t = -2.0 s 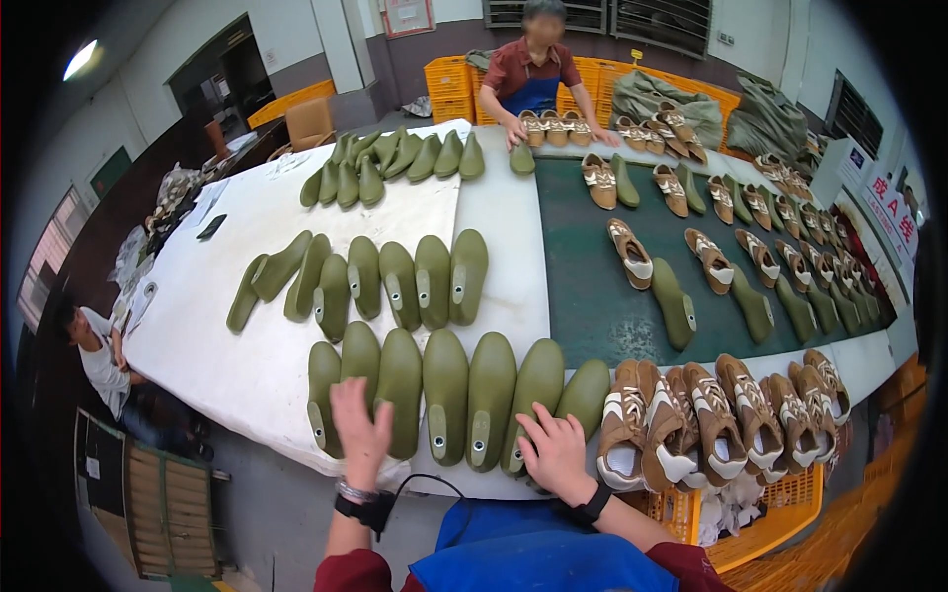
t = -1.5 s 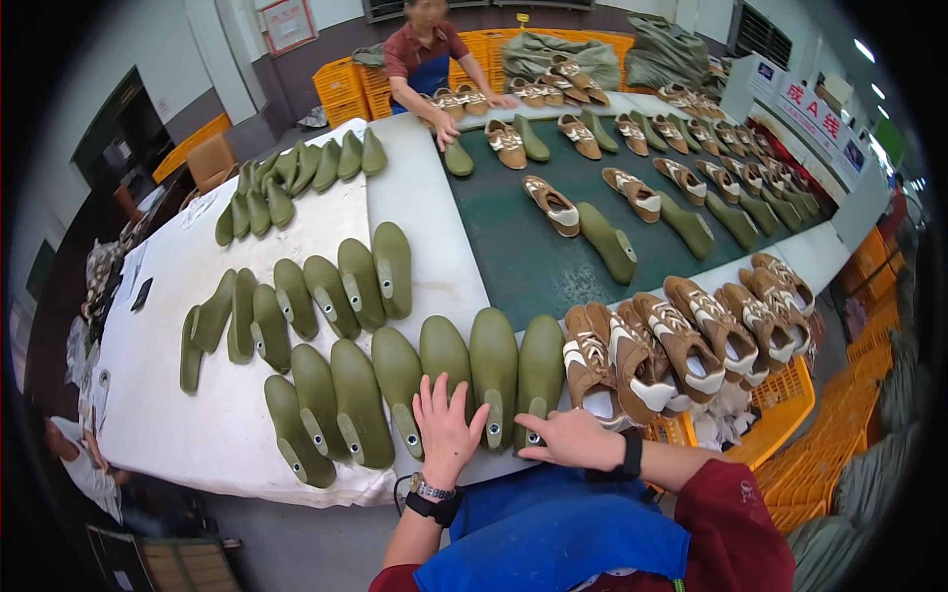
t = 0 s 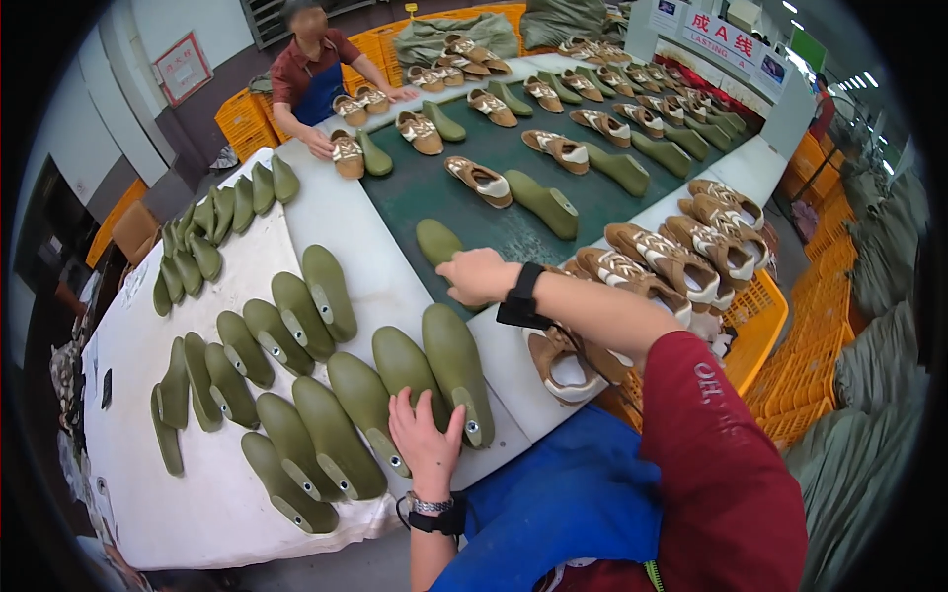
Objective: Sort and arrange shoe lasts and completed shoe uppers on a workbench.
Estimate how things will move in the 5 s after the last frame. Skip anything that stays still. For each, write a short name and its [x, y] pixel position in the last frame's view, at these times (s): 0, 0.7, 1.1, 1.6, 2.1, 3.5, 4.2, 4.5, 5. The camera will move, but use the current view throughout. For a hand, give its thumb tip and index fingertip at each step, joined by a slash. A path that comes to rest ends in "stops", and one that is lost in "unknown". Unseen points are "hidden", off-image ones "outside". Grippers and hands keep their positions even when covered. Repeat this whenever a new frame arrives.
green shoe last: [446, 255] [472, 247] stops
brown and white shoe upper: [604, 355] [596, 318] [611, 263] [385, 137] [397, 223] [426, 206] stops
left hand: [457, 411]/[426, 395] [447, 412]/[424, 396] [447, 412]/[421, 398] [453, 411]/[427, 396] [463, 421]/[434, 402] [446, 413]/[420, 387] [557, 378]/[539, 340] [539, 376]/[516, 339] [428, 444]/[381, 427]
right hand: [456, 291]/[449, 278] [620, 366]/[619, 338] [679, 270]/[660, 273] [439, 147]/[432, 136] [411, 238]/[410, 235] [540, 417]/[540, 408] [705, 261]/[693, 254] [696, 257]/[683, 248] [652, 310]/[640, 294]

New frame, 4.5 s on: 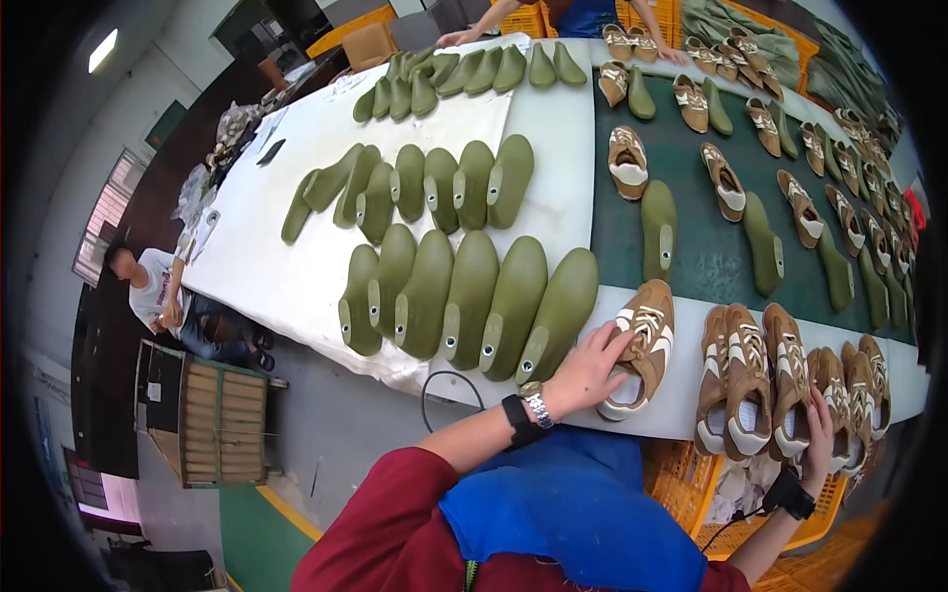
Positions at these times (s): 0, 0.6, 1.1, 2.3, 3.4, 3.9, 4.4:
brown and white shoe upper: [748, 382] [748, 382] [748, 382] [715, 373] [656, 364] [646, 373] [646, 373]
stack of brown shoe uppers: [788, 377] [788, 377] [783, 371] [756, 356] [727, 367] [714, 368] [710, 367]
left hand: [619, 377]/[628, 331] [493, 350]/[472, 310] [503, 352]/[478, 311] [637, 407]/[661, 351] [600, 393]/[645, 358] [592, 416]/[596, 357] [471, 327]/[460, 294]
right hand: [816, 409]/[815, 390] [743, 412]/[747, 388] [775, 399]/[785, 379] [758, 410]/[775, 365] [756, 399]/[759, 370] [740, 376]/[740, 351] [741, 373]/[739, 351]

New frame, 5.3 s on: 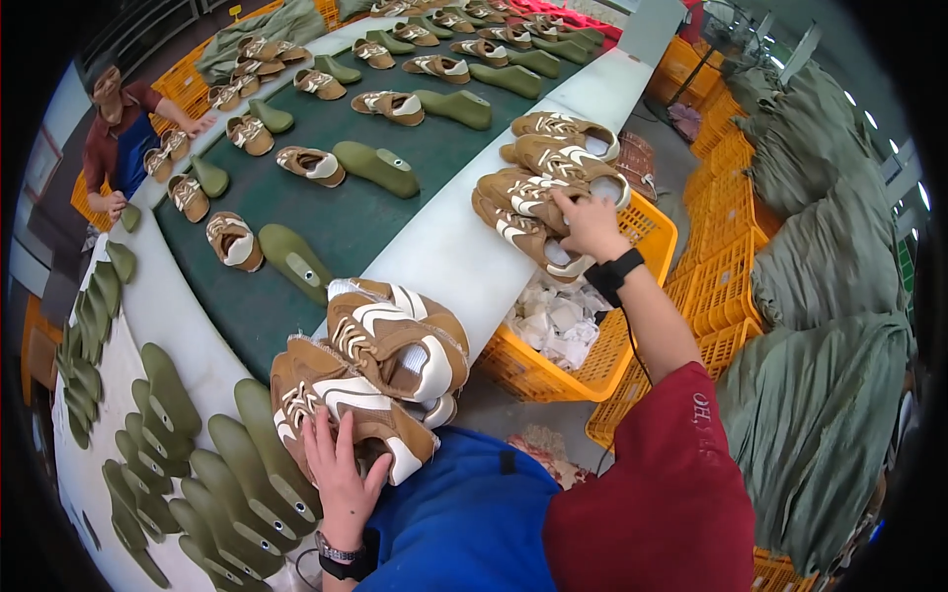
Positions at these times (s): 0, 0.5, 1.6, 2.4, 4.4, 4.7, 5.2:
brown and white shoe upper: [530, 234] [479, 274] [472, 299] stops
brown and white shoe upper: [530, 197] [510, 258] [461, 240] stops
brown and white shoe upper: [566, 163] [566, 163] [546, 175] [473, 200] stops
three green shoe lasts: [160, 422] [160, 422] [160, 422] [160, 422] [160, 422] [160, 422] [190, 385]
left hand: [384, 461]/[345, 418] [374, 460]/[343, 419] [367, 461]/[336, 422] [361, 459]/[327, 418] outside/[243, 579] [223, 572]/[186, 551] [177, 431]/[163, 438]
right hand: [559, 235]/[554, 190] [499, 281]/[493, 254] [540, 213]/[527, 189] [548, 174]/[547, 171] [339, 542]/[304, 536] [320, 528]/[277, 520] [328, 522]/[286, 515]

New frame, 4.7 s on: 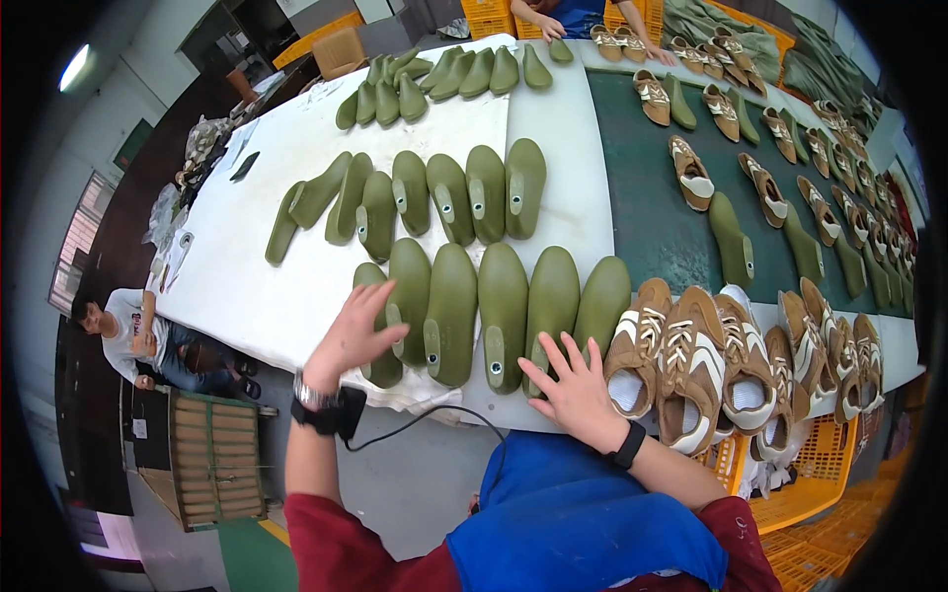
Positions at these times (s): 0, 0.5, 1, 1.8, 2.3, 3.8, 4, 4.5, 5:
three green shoe lasts: [486, 192] [522, 201] [534, 182] stops
three green shoe lasts: [376, 216] [376, 216] [376, 216] [382, 219] [421, 198] stops
green shoe last: [283, 223] [283, 223] [283, 223] [283, 223] [283, 223] hidden [353, 223] [320, 283] [762, 346]
left hand: [405, 328]/[394, 279] [468, 210]/[445, 199] [475, 182]/[456, 166] [366, 230]/[341, 209] [388, 205]/[384, 202] [348, 233]/[345, 226] [346, 267]/[346, 264] [294, 280]/[315, 286] [559, 362]/[620, 352]
right hand: [537, 402]/[526, 362] [545, 405]/[533, 366] [544, 408]/[530, 366] [555, 423]/[541, 385] [554, 417]/[549, 380] [531, 397]/[526, 353] [532, 390]/[526, 348] [624, 435]/[631, 399] [675, 400]/[646, 363]

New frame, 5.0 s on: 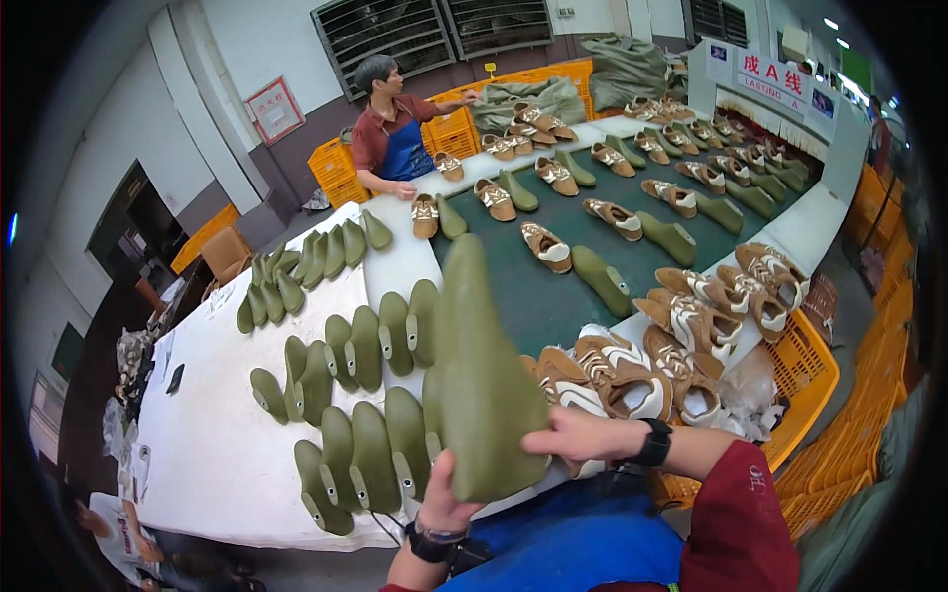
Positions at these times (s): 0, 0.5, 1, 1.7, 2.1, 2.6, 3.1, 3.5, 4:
brown and white shoe upper: [572, 392] [572, 392] [572, 392] [572, 392] [579, 408] [509, 259] [470, 273] [483, 265] [483, 265]
green shoe last: [486, 377] [558, 259] [512, 312] [533, 307] stops
left hand: [429, 451]/[477, 427] [450, 463]/[431, 431] [451, 467]/[427, 447] [433, 454]/[420, 441] [440, 454]/[425, 440] [445, 455]/[428, 440] [453, 465]/[431, 449] [448, 455]/[428, 441] [398, 431]/[379, 397]
right hand: [517, 439]/[499, 425] [571, 252]/[568, 257] [516, 321]/[517, 303] [625, 415]/[612, 404] [599, 477]/[594, 458] [509, 256]/[519, 247] [493, 291]/[481, 280] [534, 257]/[515, 249] [687, 386]/[664, 367]

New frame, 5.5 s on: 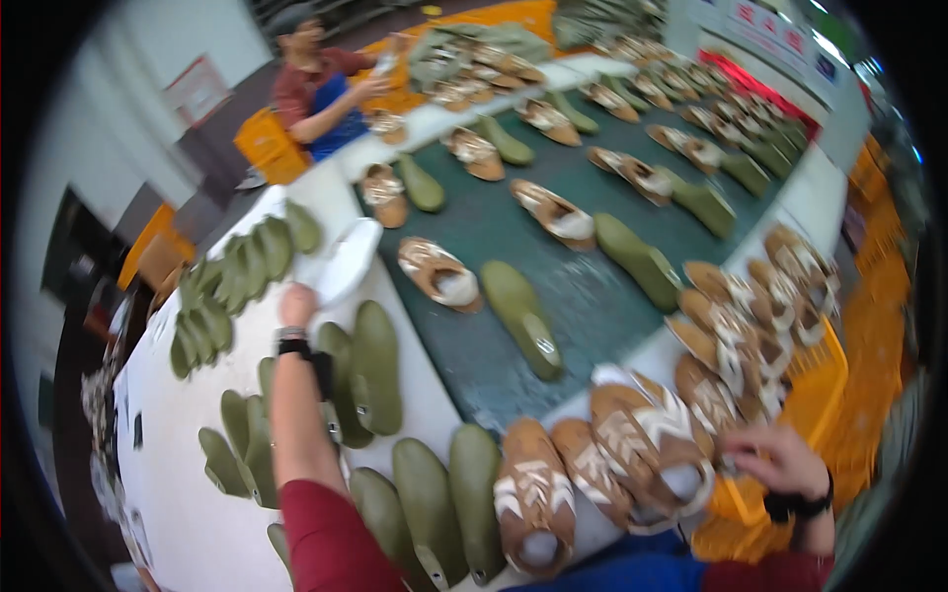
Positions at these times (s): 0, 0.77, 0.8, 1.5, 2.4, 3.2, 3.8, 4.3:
brown and white shoe upper: hidden [823, 357] [823, 357] [823, 357] [749, 296] [800, 331] [831, 357] [831, 357]
brown and white shoe upper: [341, 263] [796, 437] [792, 414] hidden [734, 427] stops
left hand: [314, 285]/[311, 289] [649, 434]/[705, 383] [649, 440]/[706, 388] [623, 529]/[655, 491] [526, 547]/[522, 515] [523, 540]/[521, 512] [524, 541]/[515, 516] [523, 527]/[507, 506]
right hand: [741, 464]/[732, 446] [823, 460]/[825, 394] [824, 458]/[829, 394] unknown

